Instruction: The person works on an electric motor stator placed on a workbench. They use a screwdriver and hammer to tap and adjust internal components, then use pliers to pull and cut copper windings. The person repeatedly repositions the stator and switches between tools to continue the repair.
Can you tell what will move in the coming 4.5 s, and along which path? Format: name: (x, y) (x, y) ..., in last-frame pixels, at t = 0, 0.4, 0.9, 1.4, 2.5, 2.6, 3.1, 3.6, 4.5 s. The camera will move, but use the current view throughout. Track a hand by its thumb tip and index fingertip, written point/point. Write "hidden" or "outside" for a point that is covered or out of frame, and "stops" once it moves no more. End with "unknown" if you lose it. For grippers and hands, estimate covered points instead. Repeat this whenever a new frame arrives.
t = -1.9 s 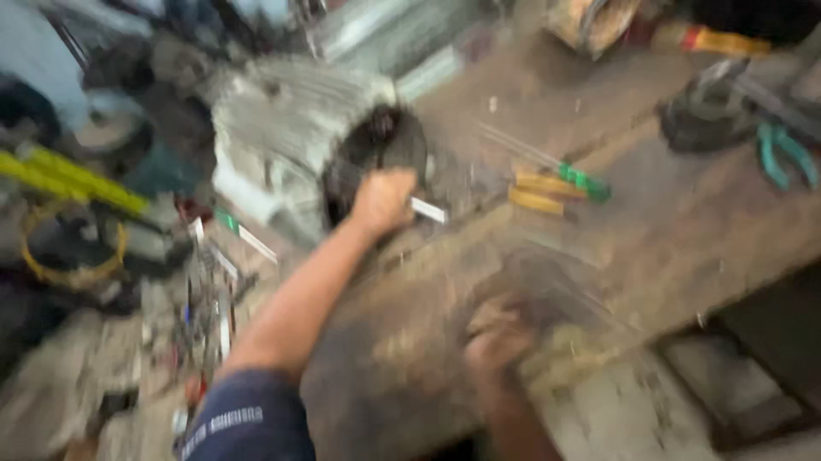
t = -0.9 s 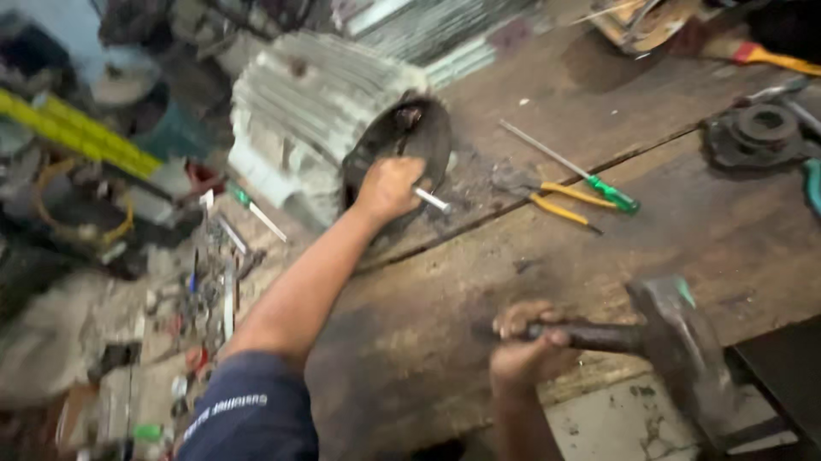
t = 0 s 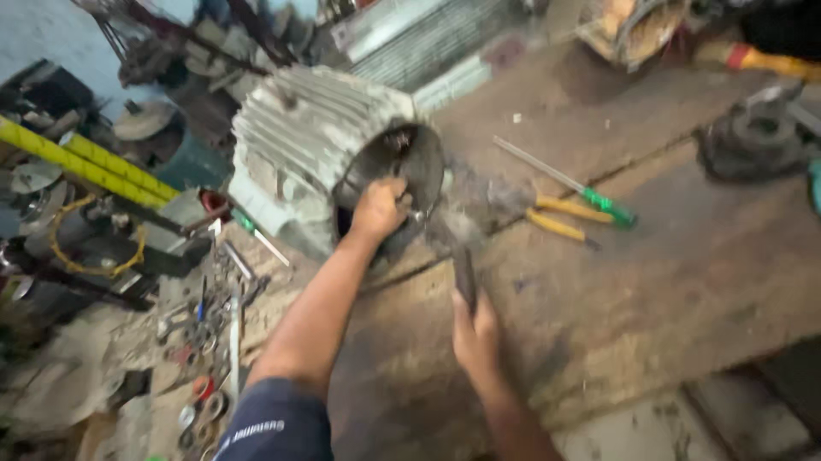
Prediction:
short sledge hammer with dark handle: (463, 266) (489, 278) (718, 360) (792, 305) (728, 212) stops
long forked metal rod: (408, 210) (411, 198) (469, 276) (599, 360) (551, 321) (547, 320) (664, 235) (649, 183) (572, 165)
left hand: (409, 198)/(399, 195) (423, 184)/(409, 192) (561, 327)/(548, 324) outside (641, 388)/(643, 392) (645, 396)/(651, 399) (736, 334)/(727, 332) (519, 378)/(510, 369) (435, 326)/(427, 316)
right hand: (459, 302)/(462, 297) (490, 311)/(484, 317) (689, 363)/(691, 381) (768, 324)/(771, 323) (701, 282)/(722, 270) (693, 406)/(693, 359) (778, 372)/(774, 358) (691, 271)/(690, 231) (605, 217)/(616, 188)

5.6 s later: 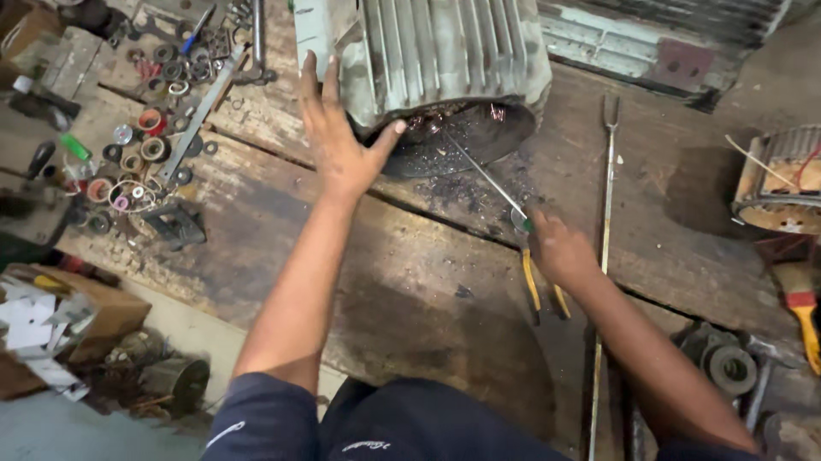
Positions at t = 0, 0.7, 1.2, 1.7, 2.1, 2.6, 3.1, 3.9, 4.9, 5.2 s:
green-handled screwdriver: (505, 197) (507, 204) (493, 197) (501, 191) (501, 200) (447, 229) (415, 246) (412, 246) (386, 247) (377, 241)
left hand: (402, 120)/(324, 58) (395, 146)/(381, 170) (408, 151)/(405, 167) (411, 162)/(406, 181) (416, 166)/(404, 180) (418, 156)/(403, 168) (388, 185)/(371, 185) (392, 165)/(370, 174) (401, 170)/(378, 179) (402, 168)/(378, 177)
right hand: (535, 238)/(533, 212) (532, 239)/(540, 212) (513, 227)/(522, 226) (524, 220)/(545, 216) (520, 229)/(539, 218) (435, 249)/(442, 257) (413, 288)/(415, 285) (408, 269)/(407, 280) (362, 274)/(369, 286) (346, 266)/(354, 276)

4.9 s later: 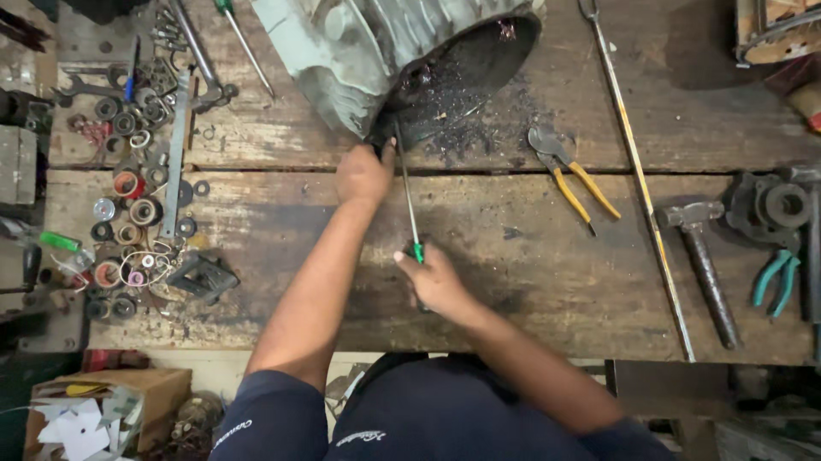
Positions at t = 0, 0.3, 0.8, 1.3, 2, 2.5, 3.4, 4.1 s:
green-handled screwdriver: (413, 220) (402, 218) (395, 214) (427, 213) (402, 200) (424, 219) (412, 213) (404, 200)
left hand: (396, 140)/(374, 158) (398, 137)/(375, 156) (409, 141)/(382, 147) (419, 153)/(408, 150) (424, 148)/(419, 148) (436, 151)/(423, 151) (426, 141)/(410, 143) (399, 123)/(350, 125)
right hand: (398, 255)/(409, 265) (380, 253)/(391, 260) (372, 240)/(380, 250) (410, 244)/(421, 249) (381, 231)/(395, 223) (409, 256)/(422, 256) (395, 259)/(401, 246) (384, 225)/(393, 219)

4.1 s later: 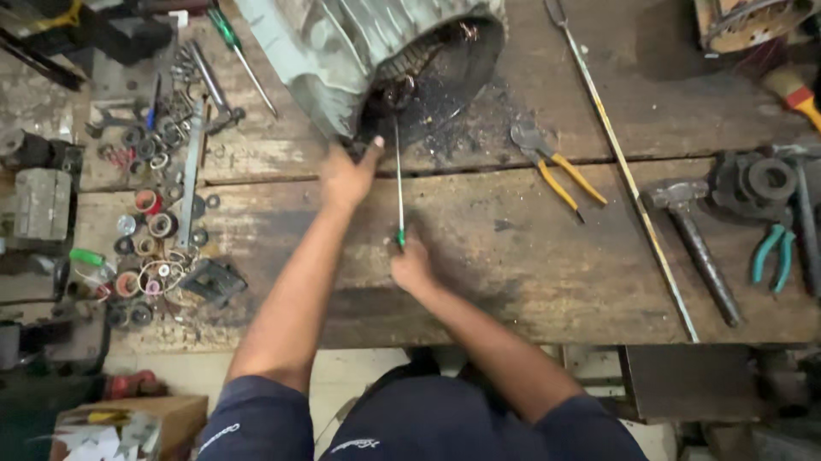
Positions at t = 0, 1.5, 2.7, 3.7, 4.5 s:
green-handled screwdriver: (400, 205) (409, 193) (434, 192) (494, 118) (479, 138)
left hand: (389, 130)/(346, 138) (386, 129)/(356, 140) (392, 154)/(371, 170) (471, 99)/(459, 114) (452, 118)/(457, 114)
right hand: (383, 228)/(391, 223) (391, 222)/(395, 210) (427, 231)/(446, 217) (532, 142)/(532, 113) (523, 162)/(526, 139)

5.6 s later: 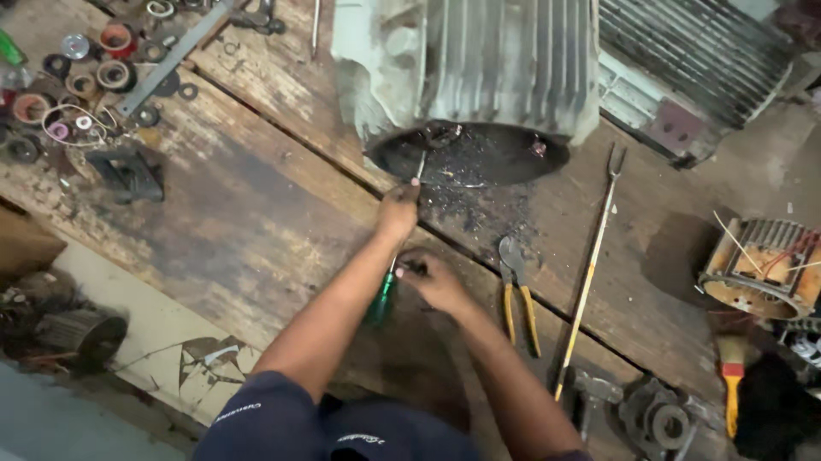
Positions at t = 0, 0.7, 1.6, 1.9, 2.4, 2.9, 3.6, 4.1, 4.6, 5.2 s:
green-handled screwdriver: (399, 241) (392, 216) (369, 217) (365, 213) (369, 217) (371, 215) (386, 228) (393, 225) (404, 237) (386, 234)
left hand: (420, 166)/(424, 187) (403, 178)/(401, 174) (365, 238)/(356, 234) (361, 231)/(356, 224) (363, 233)/(357, 230) (369, 231)/(366, 223) (391, 235)/(395, 247) (392, 254)/(381, 241) (401, 191)/(401, 146) (402, 196)/(402, 186)
right hand: (394, 270)/(397, 259) (392, 213)/(385, 208) (379, 185)/(371, 192) (369, 192)/(365, 197) (371, 195)/(366, 204) (377, 193)/(375, 195) (382, 210)/(381, 213) (390, 208)/(384, 218) (400, 236)/(393, 247) (377, 238)/(367, 236)

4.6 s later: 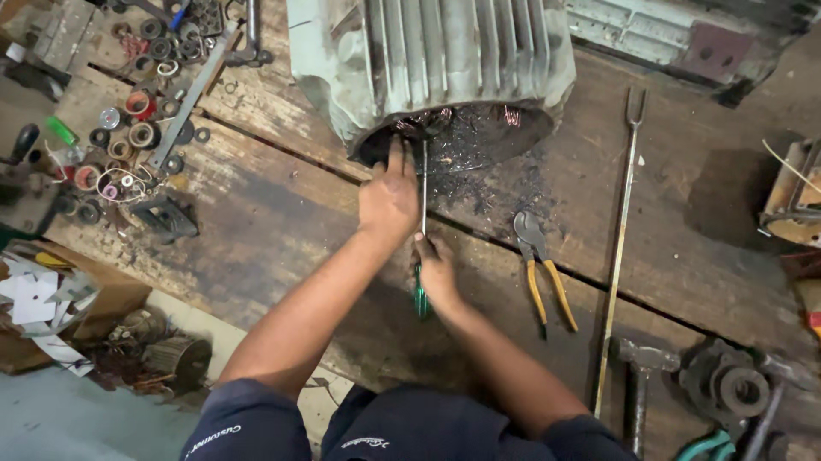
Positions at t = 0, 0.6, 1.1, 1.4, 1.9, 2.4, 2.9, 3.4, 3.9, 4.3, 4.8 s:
green-handled screwdriver: (423, 230) (404, 231) (405, 225) (400, 218) (401, 218) (392, 218) (413, 216) (430, 210) (433, 221) (491, 295) (575, 236)
left hand: (408, 186)/(400, 142) (411, 191)/(410, 181) (415, 185)/(410, 184) (396, 238)/(384, 223) (405, 240)/(385, 229) (396, 238)/(379, 230) (419, 223)/(414, 229) (439, 210)/(444, 233) (419, 210)/(398, 192) (417, 173)/(421, 124) (458, 202)/(442, 146)
right hand: (419, 230)/(415, 241) (397, 236)/(388, 236) (397, 224)/(394, 217) (387, 217)/(391, 214) (403, 171)/(402, 175) (386, 183)/(392, 180) (411, 162)/(403, 180) (415, 138)/(417, 167) (429, 170)/(422, 182) (485, 269)/(484, 286) (570, 216)/(590, 207)

